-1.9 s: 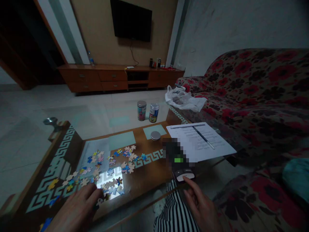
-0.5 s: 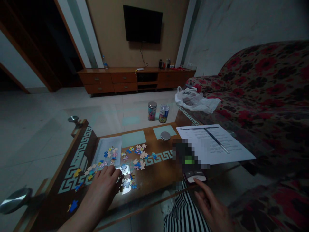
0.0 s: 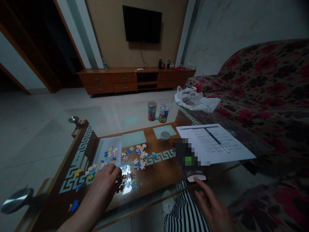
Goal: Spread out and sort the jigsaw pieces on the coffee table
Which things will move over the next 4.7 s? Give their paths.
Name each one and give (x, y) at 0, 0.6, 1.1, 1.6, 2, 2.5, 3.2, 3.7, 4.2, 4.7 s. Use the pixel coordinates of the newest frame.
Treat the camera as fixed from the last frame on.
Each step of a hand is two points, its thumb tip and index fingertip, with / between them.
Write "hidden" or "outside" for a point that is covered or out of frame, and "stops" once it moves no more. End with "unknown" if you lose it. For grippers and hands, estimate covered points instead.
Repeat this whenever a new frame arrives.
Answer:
colourful jigsaw pieces: (116, 168) (116, 168) (117, 168) (120, 166) (121, 166) (114, 171) (104, 174) (111, 169) (115, 168) (116, 168)
left hand: (115, 179)/(120, 178) (112, 176)/(116, 180) (108, 176)/(114, 178) (106, 176)/(113, 176) (108, 176)/(117, 173) (88, 182)/(100, 176) (72, 184)/(83, 176) unknown
right hand: (197, 194)/(194, 181) (197, 194)/(194, 181) (197, 194)/(194, 181) (198, 193)/(194, 180) (199, 195)/(194, 180) (199, 194)/(194, 179) (123, 169)/(119, 168) (126, 160)/(126, 160) (134, 147)/(134, 143) (134, 150)/(132, 148)

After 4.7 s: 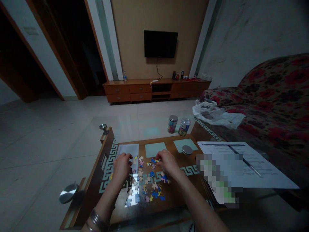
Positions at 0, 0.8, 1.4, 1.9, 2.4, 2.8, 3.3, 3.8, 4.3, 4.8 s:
black smartphone: (216, 179) (216, 179) (216, 179) (216, 179) (213, 179) (217, 179) (217, 157) (220, 160) stops
left hand: (129, 162)/(131, 159) (135, 159)/(137, 162) (161, 171)/(162, 171) (166, 180)/(167, 176) (165, 180)/(167, 178) (166, 179)/(167, 180) (163, 179)/(165, 173) (166, 180)/(168, 178) (171, 182)/(172, 184) (154, 171)/(158, 171)
right hand: (159, 162)/(157, 160) (164, 157)/(163, 157) (164, 160)/(165, 159) (172, 158)/(171, 158) (212, 193)/(218, 174) (220, 196)/(227, 171) (217, 165)/(226, 153) (172, 171)/(167, 170) (175, 166)/(173, 167) (178, 166)/(174, 167)

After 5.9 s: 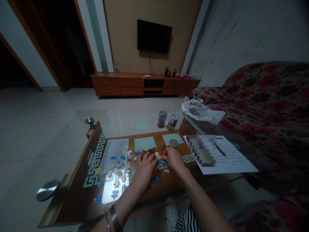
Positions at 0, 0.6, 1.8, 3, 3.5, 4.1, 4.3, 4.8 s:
left hand: (156, 164)/(159, 158) (148, 160)/(151, 159) (148, 162)/(151, 162) (145, 160)/(151, 159) (153, 156)/(153, 155) (152, 157)/(149, 155) (149, 159)/(147, 155) (139, 156)/(138, 152)
right hand: (164, 157)/(164, 156) (165, 153)/(161, 154) (156, 154)/(156, 152) (162, 151)/(158, 152) (160, 158)/(159, 156) (159, 155)/(157, 155) (153, 158)/(151, 156) (157, 152)/(152, 154)

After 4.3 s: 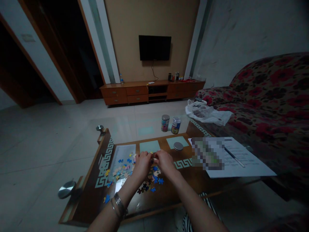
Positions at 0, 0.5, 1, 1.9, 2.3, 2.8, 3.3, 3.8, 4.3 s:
left hand: (153, 162)/(152, 158) (143, 159)/(143, 156) (137, 154)/(135, 151) (136, 166)/(134, 164) (137, 167)/(137, 165) (118, 168)/(116, 166) (119, 166)/(117, 165) (115, 166)/(113, 165) (116, 170)/(113, 168)
right hand: (157, 160)/(156, 159) (160, 155)/(156, 157) (150, 155)/(147, 156) (142, 172)/(140, 173) (142, 172)/(140, 176) (143, 165)/(141, 168) (141, 166)/(139, 169) (125, 174)/(124, 176) (126, 174)/(125, 174)

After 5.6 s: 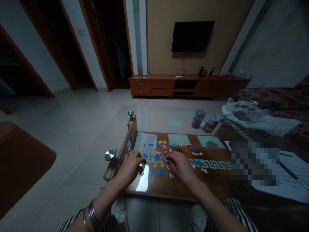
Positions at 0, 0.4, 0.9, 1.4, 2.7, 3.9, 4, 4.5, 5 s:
left hand: (138, 165)/(146, 163) (144, 170)/(146, 164) (137, 169)/(138, 164) (140, 168)/(143, 173) (174, 190)/(182, 183) (173, 163)/(177, 167) (174, 162)/(176, 165) (174, 158)/(177, 160) (172, 167)/(176, 169)
right hand: (170, 159)/(166, 160) (166, 175)/(162, 169) (167, 171)/(163, 170) (166, 173)/(163, 171) (197, 169)/(195, 170) (192, 169)/(188, 167) (190, 168)/(186, 167) (189, 163)/(185, 163) (195, 166)/(194, 165)

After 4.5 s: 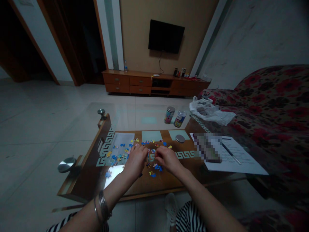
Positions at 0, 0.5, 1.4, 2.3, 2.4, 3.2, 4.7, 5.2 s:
left hand: (144, 155)/(147, 157) (142, 164)/(146, 166) (117, 159)/(122, 158) unknown
right hand: (158, 158)/(155, 158) (164, 159)/(163, 158) (170, 156)/(165, 157) (174, 157)/(170, 157) (173, 157)/(170, 157) (173, 156)/(170, 156) (126, 176)/(123, 176) (115, 174)/(114, 170)

